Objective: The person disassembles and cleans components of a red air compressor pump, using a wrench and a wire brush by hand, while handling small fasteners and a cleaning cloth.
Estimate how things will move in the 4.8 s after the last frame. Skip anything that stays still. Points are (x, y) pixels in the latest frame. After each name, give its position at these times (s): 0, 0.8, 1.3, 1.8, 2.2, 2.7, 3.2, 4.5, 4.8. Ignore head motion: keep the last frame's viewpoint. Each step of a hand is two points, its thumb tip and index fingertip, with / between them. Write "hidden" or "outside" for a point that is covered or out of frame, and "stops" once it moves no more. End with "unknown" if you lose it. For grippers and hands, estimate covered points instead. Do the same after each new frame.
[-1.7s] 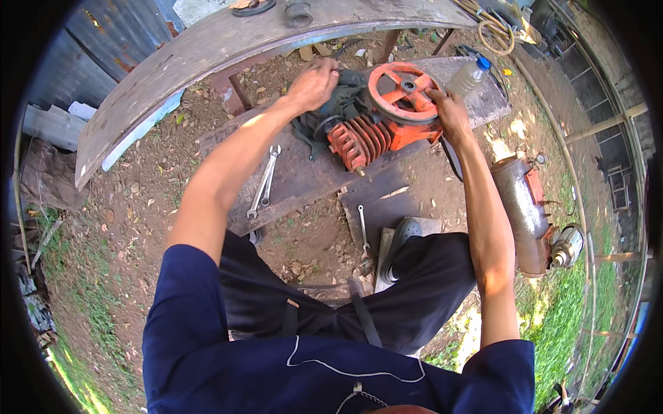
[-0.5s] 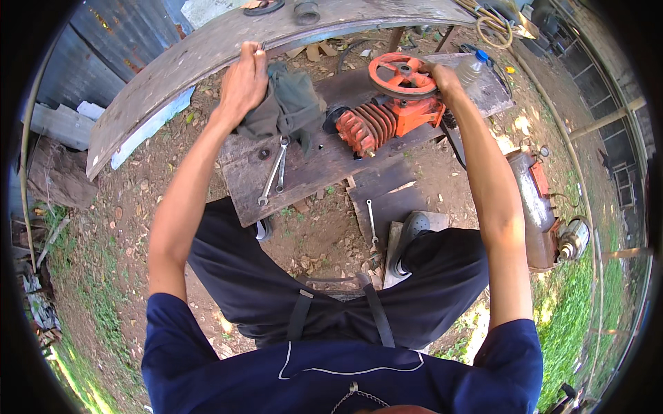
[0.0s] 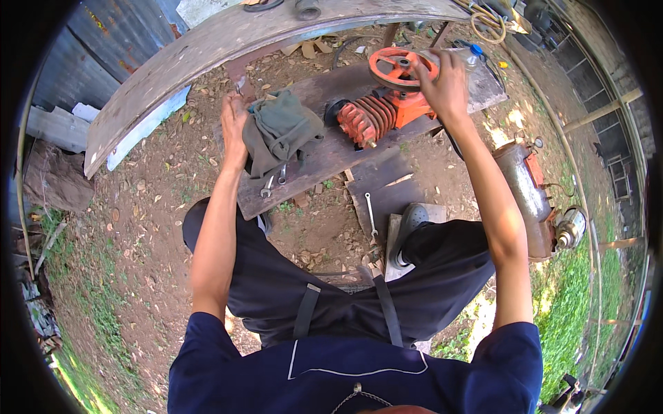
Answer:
dark green cleaning cloth: (280, 129) (318, 124) (296, 126) (296, 96) (279, 113) (290, 109) (291, 120) (298, 126) (297, 129)
small metal fastener: (240, 87) (279, 107) (255, 122) hidden hidden hidden hidden (278, 113) (275, 105)
left hand: (237, 96)/(241, 97) (276, 114)/(279, 109) (256, 122)/(251, 121) (227, 121)/(226, 121) (236, 136)/(234, 137) (240, 133)/(239, 133) (265, 124)/(261, 125) (265, 109)/(267, 102) (269, 104)/(271, 101)
right hand: (415, 65)/(431, 55) (330, 138)/(336, 113) (317, 103)/(321, 94) (297, 47)/(304, 38) (283, 134)/(291, 119) (296, 92)/(305, 85) (281, 111)/(293, 103) (276, 107)/(276, 100) (281, 102)/(279, 95)

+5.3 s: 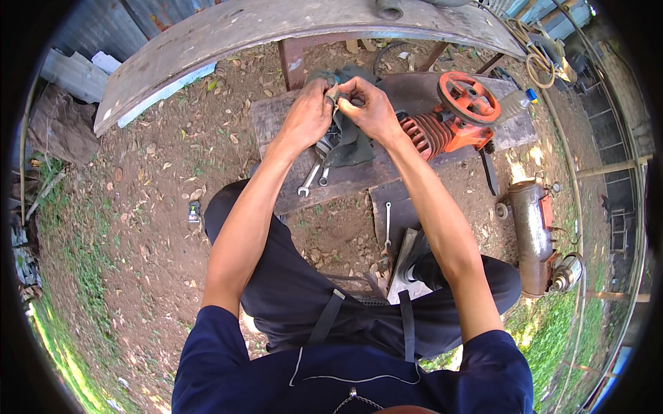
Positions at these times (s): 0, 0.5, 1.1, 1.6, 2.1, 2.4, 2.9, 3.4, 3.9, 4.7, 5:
dark green cleaning cloth: (347, 129) (347, 126) (348, 125) (352, 127) (343, 122) (347, 120) (349, 124) (350, 126) (346, 121) (343, 110) (370, 59)
left hand: (327, 97)/(326, 91) (350, 89)/(337, 74) (353, 98)/(348, 80) (356, 95)/(350, 93) (342, 82)/(344, 91) (339, 83)/(331, 85) (352, 97)/(352, 81) (346, 95)/(348, 87) (344, 91)/(344, 84) (319, 71)/(322, 69) (292, 63)/(295, 60)
right hand: (338, 99)/(339, 93) (349, 88)/(350, 87) (355, 81)/(356, 90) (355, 77)/(353, 97) (350, 87)/(345, 96) (359, 89)/(354, 89) (358, 94)/(354, 89) (359, 93)/(357, 89) (364, 85)/(361, 80) (355, 59)/(354, 55) (426, 5)/(425, 3)

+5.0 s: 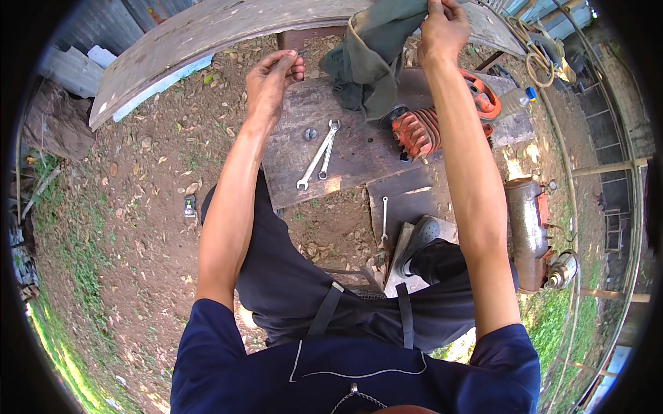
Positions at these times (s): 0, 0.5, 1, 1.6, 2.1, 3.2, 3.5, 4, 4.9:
dark green cleaning cloth: (371, 54) (349, 97) (350, 82) stops
left hand: (292, 55)/(295, 53) (296, 89)/(296, 85) (286, 134)/(283, 130) (325, 105)/(316, 97) (450, 66)/(429, 69) (428, 71)/(408, 80) (410, 118)/(394, 98) (403, 146)/(398, 101) (396, 92)/(392, 88)
right hand: (429, 2)/outside (336, 89)/(341, 72) (376, 148)/(378, 139) (492, 118)/(487, 124) (482, 100)/(470, 107) (481, 92)/(474, 97) (440, 76)/(459, 74) (432, 94)/(444, 85) (438, 74)/(449, 74)

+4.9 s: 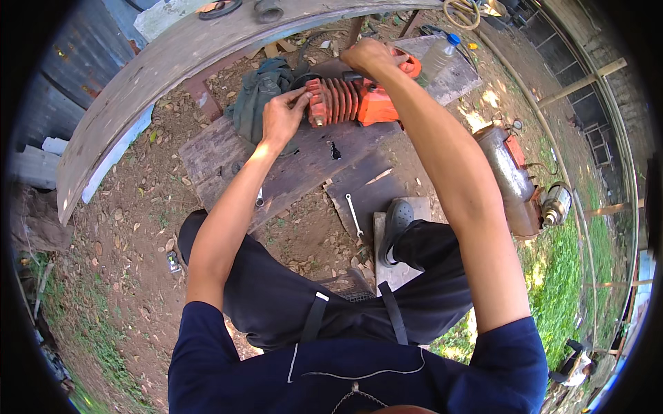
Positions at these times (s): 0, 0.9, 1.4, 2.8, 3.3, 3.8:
red air compressor pump: (365, 95) (373, 98) (381, 98) (377, 94) (371, 91) (371, 91)
left hand: (307, 94)/(304, 91) (307, 64)/(270, 77) (378, 103)/(344, 83) (340, 126)/(338, 95) (340, 144)/(324, 158) (356, 175)/(343, 183)
right hand: (346, 60)/(360, 54) (396, 60)/(402, 72) (398, 69)/(407, 76) (417, 80)/(410, 95) (356, 214)/(359, 214) (347, 222)/(351, 217)

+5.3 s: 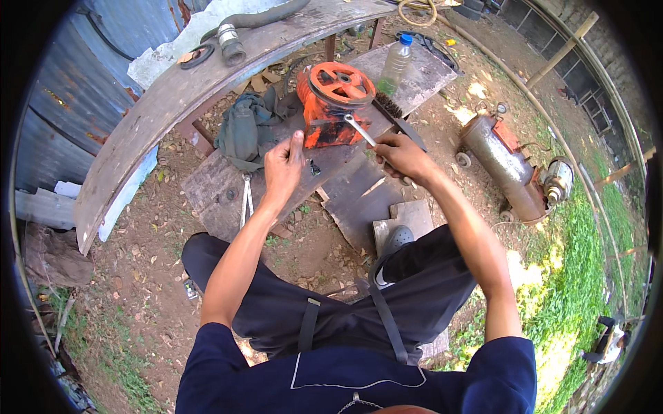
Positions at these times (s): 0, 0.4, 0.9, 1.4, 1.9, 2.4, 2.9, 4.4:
silver combination wrench: (373, 144) (356, 136) (347, 137) (332, 139) (322, 138) (336, 133) (339, 127) (342, 124)
left hand: (301, 137)/(301, 153) (309, 111)/(308, 104) (310, 111)/(315, 104) (309, 108)/(317, 101) (312, 106)/(321, 100) (315, 112)/(322, 104) (317, 113)/(320, 104) (316, 114)/(318, 100)
right hand: (375, 149)/(372, 155) (340, 136)/(335, 142) (329, 129)/(318, 133) (323, 128)/(311, 129) (322, 124)/(316, 125) (349, 133)/(347, 122) (348, 134)/(346, 123) (348, 139)/(350, 120)

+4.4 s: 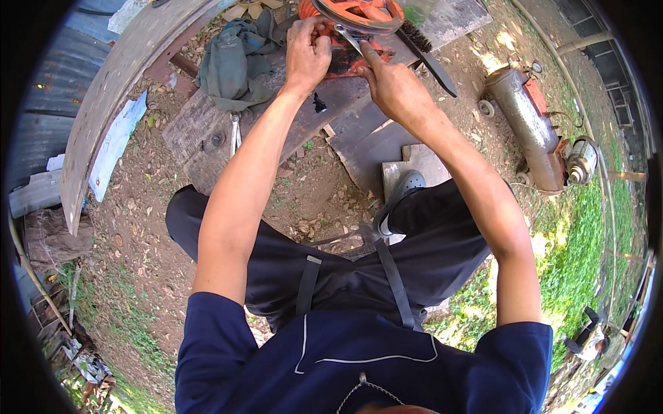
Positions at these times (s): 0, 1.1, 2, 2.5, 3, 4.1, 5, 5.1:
red air compressor pump: (350, 33) (348, 27) (354, 38) (342, 34) (347, 36) (331, 34) stops
silver combination wrench: (362, 52) (362, 53) (417, 68) (381, 69) (395, 73) (385, 47) (363, 45) (365, 46)
left hand: (322, 38)/(326, 22) (309, 18)/(302, 5) outside/(348, 8) (298, 18)/(300, 15) outside (299, 11)/(297, 1) (317, 7)/outside (321, 5)/outside
right hand: (364, 71)/(367, 48) (379, 78)/(367, 45) (422, 75)/(429, 78) (385, 75)/(381, 87) (379, 78)/(395, 96) (393, 50)/(398, 55) (371, 64)/(377, 64) (371, 65)/(376, 65)

